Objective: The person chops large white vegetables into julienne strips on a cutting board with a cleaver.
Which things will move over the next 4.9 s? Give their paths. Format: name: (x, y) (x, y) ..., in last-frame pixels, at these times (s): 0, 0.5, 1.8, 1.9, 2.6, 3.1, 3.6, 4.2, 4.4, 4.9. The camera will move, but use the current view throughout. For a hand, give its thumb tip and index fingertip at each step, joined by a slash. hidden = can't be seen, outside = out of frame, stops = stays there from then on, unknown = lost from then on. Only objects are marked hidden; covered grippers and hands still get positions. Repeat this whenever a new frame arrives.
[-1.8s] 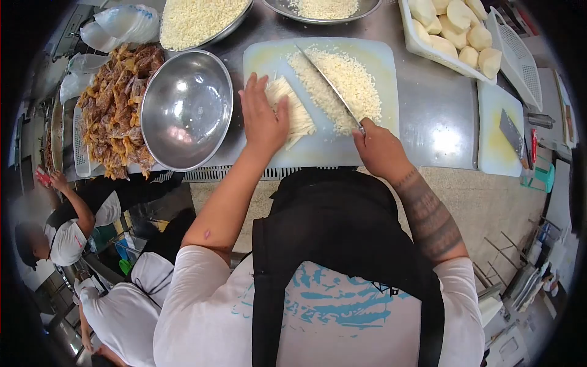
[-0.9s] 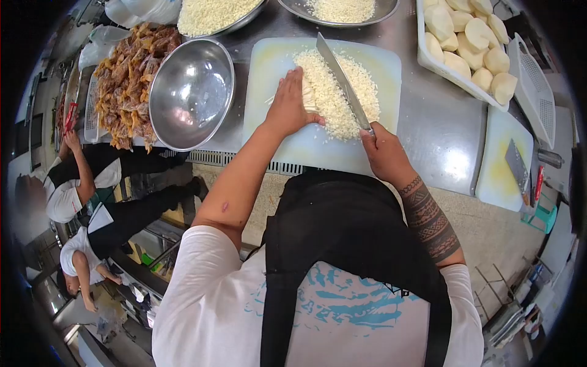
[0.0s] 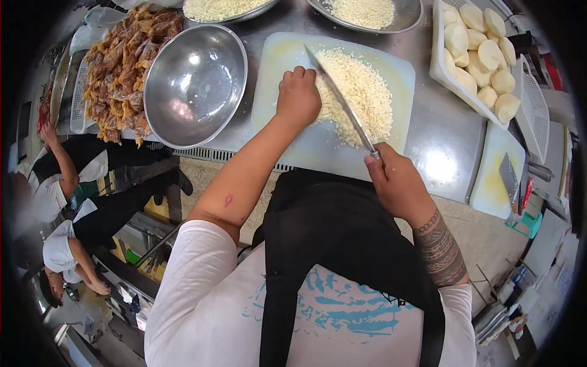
large steel kitchen knife: (346, 106) (333, 90) (326, 98) (327, 107) (319, 102) (314, 110) (312, 110) (321, 101) (351, 96) (374, 98)
bunch of white vegetable strips: (307, 98) (308, 97) (305, 104) (306, 103) (303, 106) (299, 106) (298, 106) (299, 108) (298, 112) (301, 113)
left hand: (310, 86)/(312, 77) (310, 85)/(313, 76) (305, 93)/(308, 85) (306, 93)/(309, 84) (304, 94)/(307, 86) (304, 92)/(306, 84) (302, 93)/(303, 87) (300, 89)/(301, 75) (288, 77)/(284, 59) (312, 111)/(307, 76)
right hand: (368, 159)/(376, 161) (348, 132)/(357, 137) (337, 139)/(346, 143) (340, 153)/(351, 156) (326, 155)/(337, 157) (319, 163)/(330, 165) (318, 161)/(328, 163) (331, 144)/(341, 147) (358, 151)/(367, 154) (384, 140)/(390, 143)

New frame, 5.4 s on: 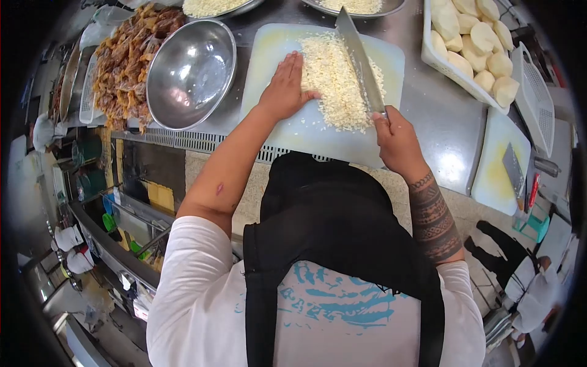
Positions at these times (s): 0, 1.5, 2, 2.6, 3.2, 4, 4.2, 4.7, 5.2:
large steel kitchen knife: (364, 72) (300, 82) (297, 83) (296, 86) (297, 82) (294, 87) (293, 91) (290, 93) (289, 95)
bunch of white vegetable strips: (293, 88) (289, 87) (288, 88) (283, 86) (286, 90) (285, 95) (282, 95) (281, 98) (280, 100)
left hand: (319, 92)/(298, 54) (292, 76)/(294, 69) (293, 76)/(292, 71) (286, 79)/(290, 73) (286, 81)/(287, 77) (282, 89)/(284, 82) (282, 90)/(283, 83) (282, 94)/(283, 87) (279, 98)/(282, 91)
right hand: (374, 116)/(383, 127) (311, 128)/(323, 132) (308, 129)/(320, 129) (313, 125)/(324, 126) (313, 125)/(324, 127) (312, 129)/(322, 130) (312, 129)/(322, 129) (311, 134)/(322, 134) (309, 134)/(321, 135)

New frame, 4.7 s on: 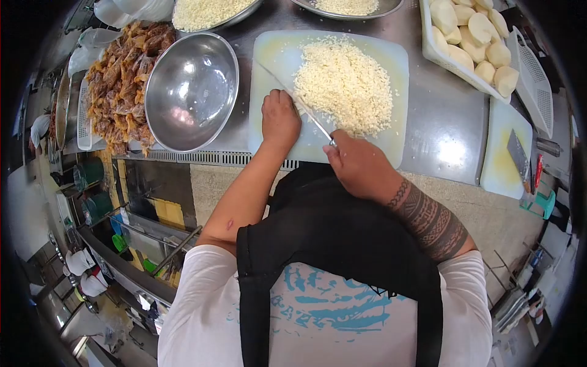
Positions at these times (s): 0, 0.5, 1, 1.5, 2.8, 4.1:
large steel kitchen knife: (302, 106) (301, 109) (296, 108) (297, 108) (299, 120) (309, 93)
bunch of white vegetable strips: (289, 109) (288, 111) (286, 113) (290, 115) (287, 122) (305, 107)
left hand: (290, 105)/(290, 97) (287, 109)/(289, 102) (288, 112)/(287, 105) (289, 114)/(289, 109) (283, 125)/(285, 119) (303, 109)/(304, 108)
right hand: (328, 147)/(338, 145) (326, 148)/(337, 146) (324, 148)/(335, 147) (325, 146)/(335, 145) (328, 156)/(339, 153) (331, 126)/(341, 128)

